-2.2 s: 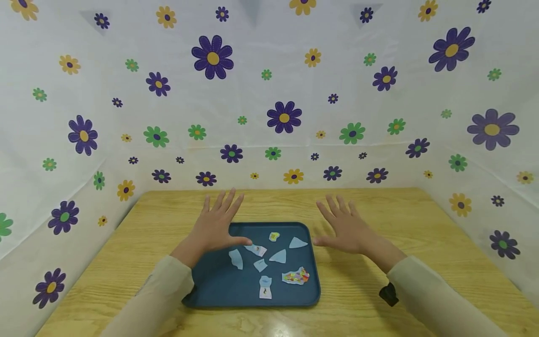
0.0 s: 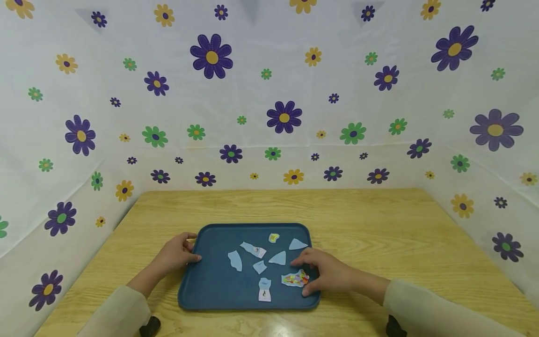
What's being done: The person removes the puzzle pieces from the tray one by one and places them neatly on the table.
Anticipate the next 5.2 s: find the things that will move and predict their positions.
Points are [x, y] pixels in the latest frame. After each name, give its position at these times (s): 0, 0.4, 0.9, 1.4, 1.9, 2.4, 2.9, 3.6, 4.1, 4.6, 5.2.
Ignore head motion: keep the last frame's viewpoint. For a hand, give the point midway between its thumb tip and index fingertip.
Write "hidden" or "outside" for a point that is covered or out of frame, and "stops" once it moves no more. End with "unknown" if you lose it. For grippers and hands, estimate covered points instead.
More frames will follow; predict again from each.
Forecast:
light blue puzzle piece with colorful cartoon print: [295, 279] [295, 279] [294, 279] [294, 280] [293, 280] [296, 265] [305, 246] [319, 218] [321, 207] [323, 203] [323, 202]
right hand: [296, 275] [294, 277] [294, 278] [294, 279] [293, 278] [296, 264] [304, 245] [318, 218] [322, 207] [323, 201] [323, 200]

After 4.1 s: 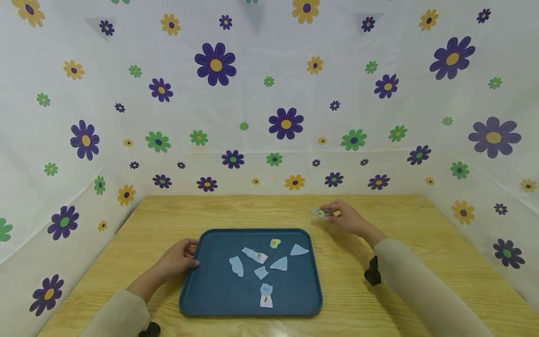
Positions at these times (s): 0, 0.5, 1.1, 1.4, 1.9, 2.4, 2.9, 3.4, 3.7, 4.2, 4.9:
right hand: [323, 212] [325, 207] [324, 205] [324, 206] [324, 207] [324, 207] [325, 208] [324, 207] [326, 206] [327, 208] [311, 223]

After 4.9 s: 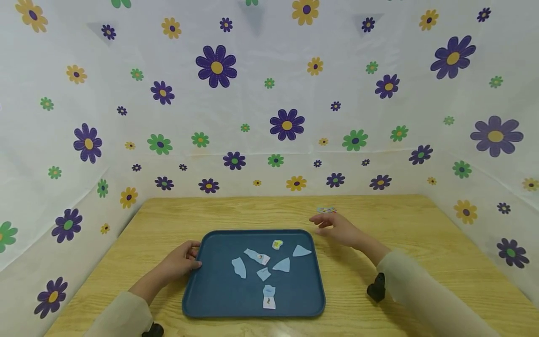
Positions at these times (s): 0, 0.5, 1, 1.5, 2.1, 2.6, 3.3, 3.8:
light blue triangular puzzle piece: [301, 251] [301, 251] [301, 251] [300, 252] [300, 251] [300, 252] [304, 241] [312, 233]
right hand: [313, 224] [305, 236] [300, 242] [299, 247] [298, 248] [299, 248] [303, 237] [312, 229]

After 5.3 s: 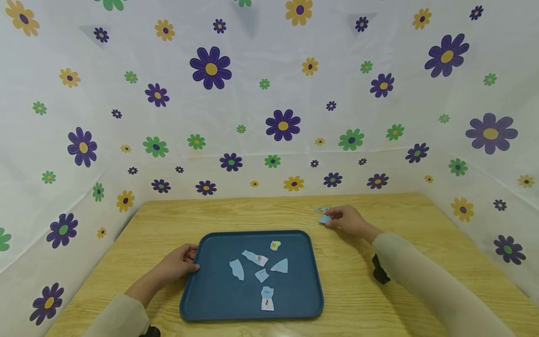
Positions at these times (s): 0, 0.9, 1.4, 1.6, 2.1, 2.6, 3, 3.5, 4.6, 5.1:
right hand: [325, 217] [325, 217] [326, 218] [325, 217] [327, 215] [321, 217] [313, 226] [294, 245] [281, 259] [281, 264]

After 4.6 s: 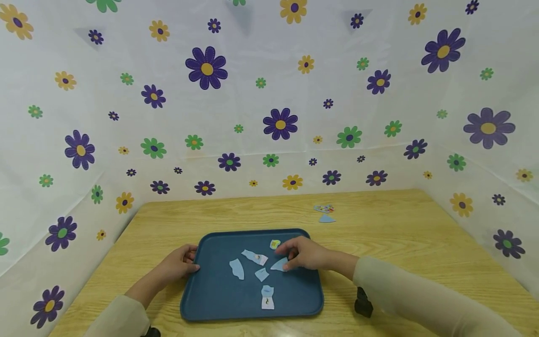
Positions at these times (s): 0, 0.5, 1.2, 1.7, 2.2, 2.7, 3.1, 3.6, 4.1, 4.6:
light blue triangular puzzle piece: [280, 265] [280, 265] [282, 266] [282, 266] [286, 258] [292, 251] [305, 242] [323, 233] [330, 229] [329, 229]
right hand: [280, 258] [281, 262] [280, 265] [281, 265] [284, 257] [290, 250] [303, 240] [319, 232] [327, 229] [326, 227]

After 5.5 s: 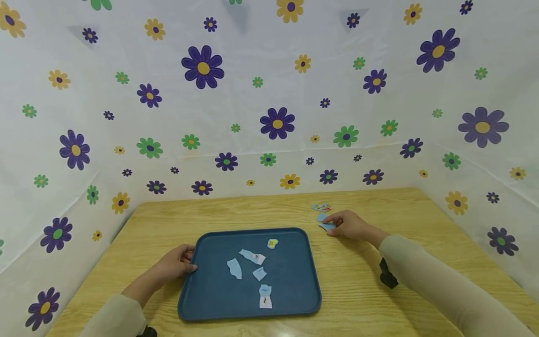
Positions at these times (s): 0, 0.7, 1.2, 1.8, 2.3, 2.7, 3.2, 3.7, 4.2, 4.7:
right hand: [325, 226] [325, 226] [325, 226] [324, 225] [321, 220] [312, 221] [296, 226] [280, 233] [273, 239] [271, 240]

